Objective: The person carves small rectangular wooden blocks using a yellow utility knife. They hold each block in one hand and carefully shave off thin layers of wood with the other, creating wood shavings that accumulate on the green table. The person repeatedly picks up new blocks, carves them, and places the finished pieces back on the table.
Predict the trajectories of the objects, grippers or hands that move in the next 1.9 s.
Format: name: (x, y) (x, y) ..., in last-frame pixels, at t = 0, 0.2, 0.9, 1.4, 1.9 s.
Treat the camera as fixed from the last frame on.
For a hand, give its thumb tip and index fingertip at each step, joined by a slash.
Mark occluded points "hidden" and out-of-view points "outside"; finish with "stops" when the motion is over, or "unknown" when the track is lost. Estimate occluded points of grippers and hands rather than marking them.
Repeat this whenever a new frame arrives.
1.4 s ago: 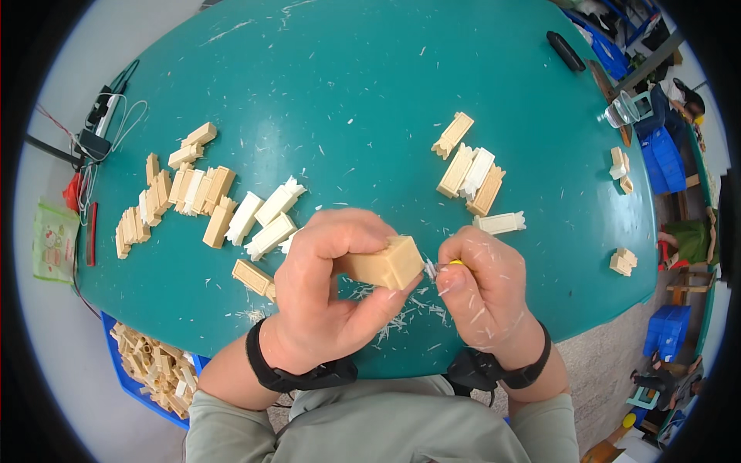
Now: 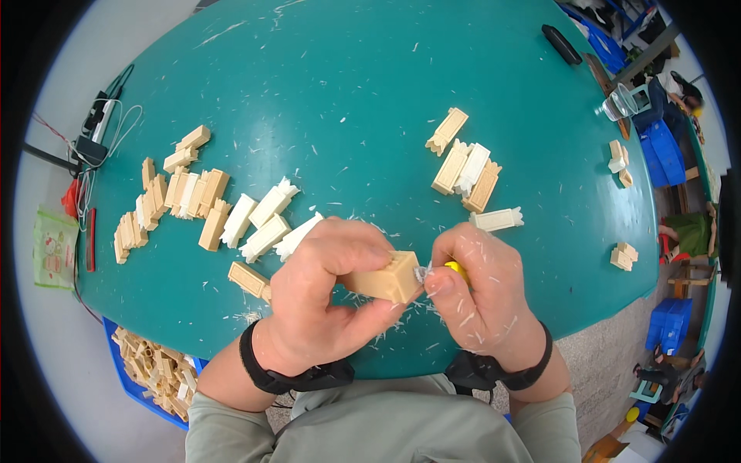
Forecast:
tan rectangular block: (383, 278) (381, 274) (413, 329) (378, 285) (413, 349)
yellow utility knife: (452, 270) (451, 270) (464, 244) (456, 278) (464, 231)
left hand: (398, 292)/(375, 254) (402, 294)/(377, 248) (419, 346)/(417, 311) (399, 314)/(382, 262) (421, 375)/(422, 332)
right hand: (414, 274)/(442, 271) (414, 279)/(443, 268) (425, 250)/(459, 249) (415, 294)/(449, 277) (428, 235)/(464, 242)

